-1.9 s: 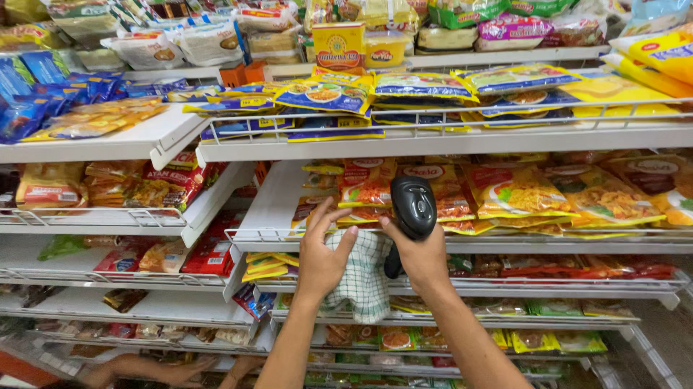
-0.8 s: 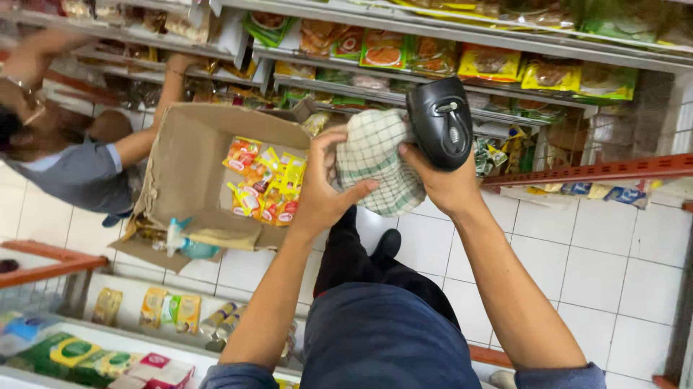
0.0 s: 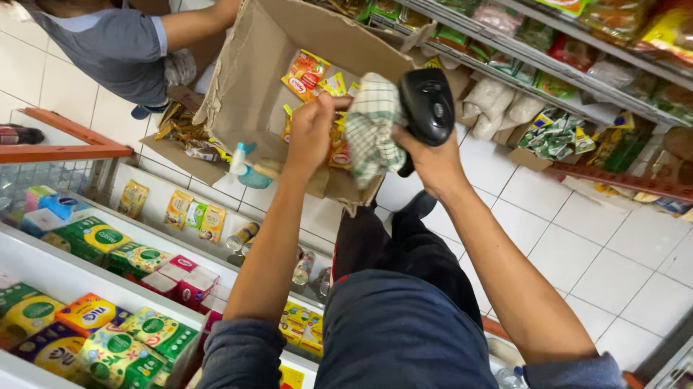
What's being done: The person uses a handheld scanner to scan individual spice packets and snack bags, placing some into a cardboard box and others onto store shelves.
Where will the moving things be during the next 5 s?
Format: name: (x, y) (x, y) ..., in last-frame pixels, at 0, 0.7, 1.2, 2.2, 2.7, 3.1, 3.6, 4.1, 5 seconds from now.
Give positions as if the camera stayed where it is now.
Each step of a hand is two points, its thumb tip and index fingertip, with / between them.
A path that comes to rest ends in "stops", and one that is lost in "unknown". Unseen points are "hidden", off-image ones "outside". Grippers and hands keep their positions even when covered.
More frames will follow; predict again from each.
black handheld barcode scanner: (427, 108) (430, 127) (450, 131) (454, 136) (437, 172) (433, 181) (452, 189) (485, 215) (522, 268)
green and white checkered cloth: (374, 128) (400, 148) (413, 154) (418, 166) (414, 182) (408, 196) (427, 200) (458, 220) (496, 263)
large open cardboard box: (303, 103) (303, 103) (354, 73) (375, 84) (370, 112) (374, 120) (396, 131) (437, 164) (492, 217)
left hand: (331, 98)/(347, 101) (384, 154)/(381, 152) (404, 154)/(405, 155) (343, 149)/(344, 135) (349, 189)/(358, 187) (345, 190)/(353, 184) (356, 203)/(369, 201) (392, 241)/(405, 222) (392, 161)/(395, 156)
right hand: (391, 133)/(401, 113) (404, 140)/(431, 122) (426, 141)/(454, 131) (433, 151)/(461, 138) (423, 187)/(447, 178) (424, 199)/(442, 187) (438, 207)/(461, 196) (469, 227)/(490, 222) (502, 274)/(523, 279)

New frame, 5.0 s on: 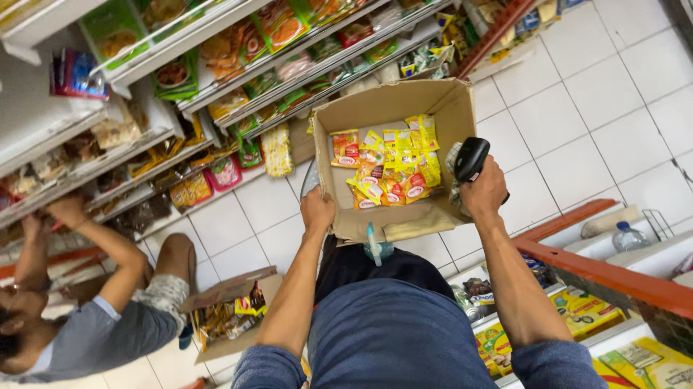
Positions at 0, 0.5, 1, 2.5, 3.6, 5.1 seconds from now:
black handheld barcode scanner: (471, 160) (501, 179) (491, 190) (484, 223) (481, 148) (458, 141)
green and white checkered cloth: (455, 175) (482, 197) (468, 203) (458, 224) (431, 135) (386, 104)
large open cardboard box: (394, 160) (419, 168) (410, 167) (442, 166) (458, 147) (458, 147)
left hand: (327, 194)/(327, 190) (338, 186)/(339, 182) (328, 176)/(329, 173) (377, 120)/(378, 118) (423, 131)/(426, 111) (430, 128)/(417, 123)
right hand: (467, 177)/(479, 165) (492, 192)/(507, 180) (477, 198)/(495, 191) (465, 227)/(486, 227) (452, 147)/(464, 146) (446, 148)/(446, 152)

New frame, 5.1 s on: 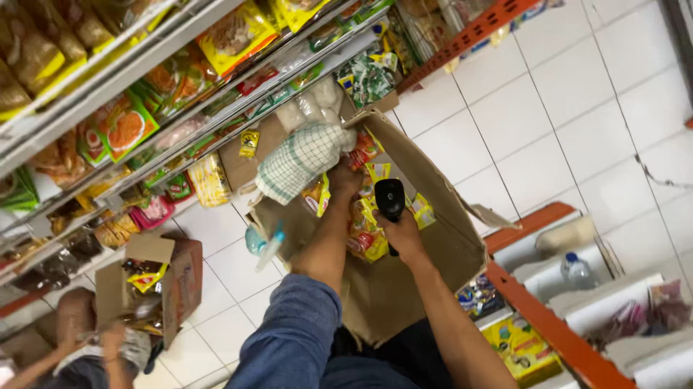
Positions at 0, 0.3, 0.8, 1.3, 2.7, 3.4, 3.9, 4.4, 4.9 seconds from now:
black handheld barcode scanner: (390, 202) (392, 197) (412, 199) (444, 239) (301, 196) (307, 336) (348, 310) (330, 215) (318, 199)
green and white checkered cloth: (301, 161) (301, 161) (301, 161) (301, 161) (290, 161) (326, 254) (315, 291) (273, 190) (300, 168)
small red-orange Sasa seasoning packet: (364, 149) (362, 150) (365, 183) (400, 249) (230, 263) (290, 244) (301, 286) (226, 237) (281, 244)
left hand: (365, 169)/(351, 160) (366, 169)/(355, 158) (364, 199)/(362, 184) (376, 305)/(404, 290) (154, 295)/(186, 280) (257, 308)/(288, 296) (229, 307)/(254, 293) (132, 289)/(159, 266) (210, 266)/(234, 249)
right hand: (375, 214)/(378, 215) (378, 212)/(380, 211) (395, 216)/(397, 210) (422, 252)/(417, 235) (276, 205)/(284, 191) (295, 355)/(321, 313) (325, 345)/(324, 313) (305, 243)/(318, 214) (310, 221)/(314, 210)

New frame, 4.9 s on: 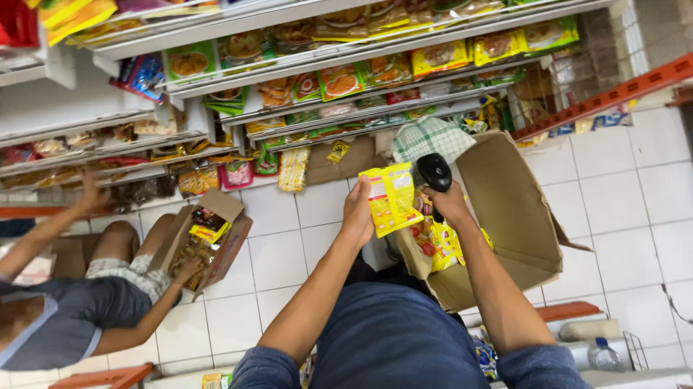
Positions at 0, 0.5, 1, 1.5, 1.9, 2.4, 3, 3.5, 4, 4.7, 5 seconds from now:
black handheld barcode scanner: (434, 175) (454, 204) (466, 215) (517, 212) (530, 215) (457, 167) outside outside outside outside (486, 176)
small red-orange Sasa seasoning packet: (392, 199) (396, 202) (423, 210) (461, 230) (465, 239) (396, 166) outside outside outside outside hidden
left hand: (364, 178)/(380, 176) (395, 190)/(395, 187) (416, 223)/(424, 207) (425, 223)/(429, 208) (457, 239)/(453, 219) (373, 155)/(375, 144) outside outside outside (327, 28)/outside (433, 189)/(444, 168)
right hand: (421, 190)/(425, 184) (433, 214)/(439, 211) (455, 217)/(447, 216) (480, 229)/(490, 216) (493, 225)/(506, 210) (421, 185)/(434, 158) outside outside outside (383, 10)/outside (456, 176)/(469, 155)

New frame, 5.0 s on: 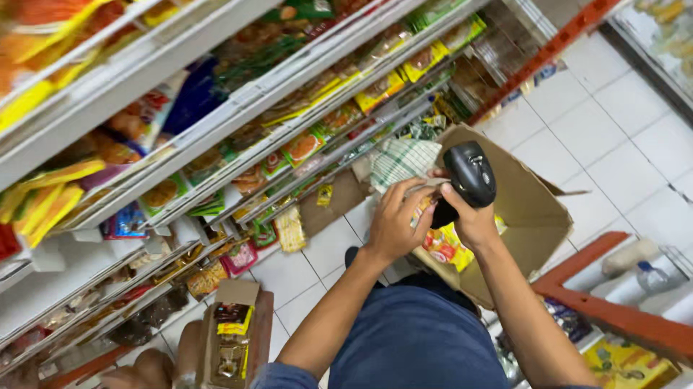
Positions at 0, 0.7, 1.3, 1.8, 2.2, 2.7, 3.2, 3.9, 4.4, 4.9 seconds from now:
black handheld barcode scanner: (469, 176) (439, 228) (405, 224) (449, 224) (499, 223) (509, 225) (512, 213) (512, 206) (475, 248) (469, 217)
large yellow-orange Sasa seasoning packet: hidden hidden hidden (433, 233) (456, 219) (447, 229) (448, 228) (442, 224) (426, 216) (414, 222)
left hand: (431, 207)/(432, 186) (445, 238)/(437, 235) (440, 226)/(438, 228) (441, 230)/(440, 229) (458, 226)/(436, 209) (435, 231)/(433, 217) (437, 233)/(434, 220) (401, 221)/(414, 215) (411, 219)/(426, 218) (393, 225)/(409, 220)
right hand: (444, 187)/(447, 165) (434, 239)/(436, 239) (403, 233)/(403, 229) (444, 232)/(444, 235) (493, 228)/(481, 220) (488, 233)/(489, 227) (485, 231)/(492, 209) (484, 224)/(486, 202) (481, 271)/(477, 245) (456, 242)/(455, 230)

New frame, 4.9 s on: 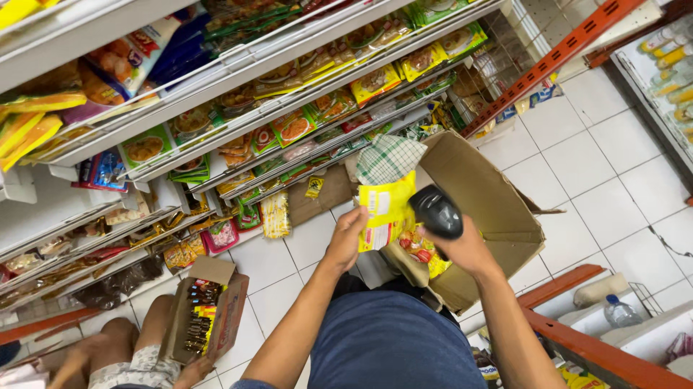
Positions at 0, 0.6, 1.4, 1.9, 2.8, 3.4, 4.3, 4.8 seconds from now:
black handheld barcode scanner: (437, 213) (419, 167) (430, 210) (440, 205) (373, 247) (403, 180) (392, 207) (407, 174)
green and white checkered cloth: (389, 159) (391, 166) (395, 206) (393, 166) (347, 209) (358, 163) (334, 204) (334, 204)
large yellow-orange Sasa seasoning packet: (386, 211) (343, 218) (373, 201) (399, 225) (326, 204) (296, 197) (338, 190) (312, 122)
left hand: (365, 211)/(381, 209) (311, 217)/(332, 208) (357, 211)/(380, 204) (380, 246)/(404, 227) (326, 202)/(339, 199) (272, 190)/(286, 184) (301, 204)/(312, 191) (248, 117)/(244, 93)
right hand: (421, 234)/(423, 224) (404, 172)/(408, 161) (403, 221)/(417, 201) (423, 210)/(400, 202) (370, 259)/(383, 220) (389, 198)/(400, 178) (367, 214)/(375, 199) (367, 176)/(380, 157)

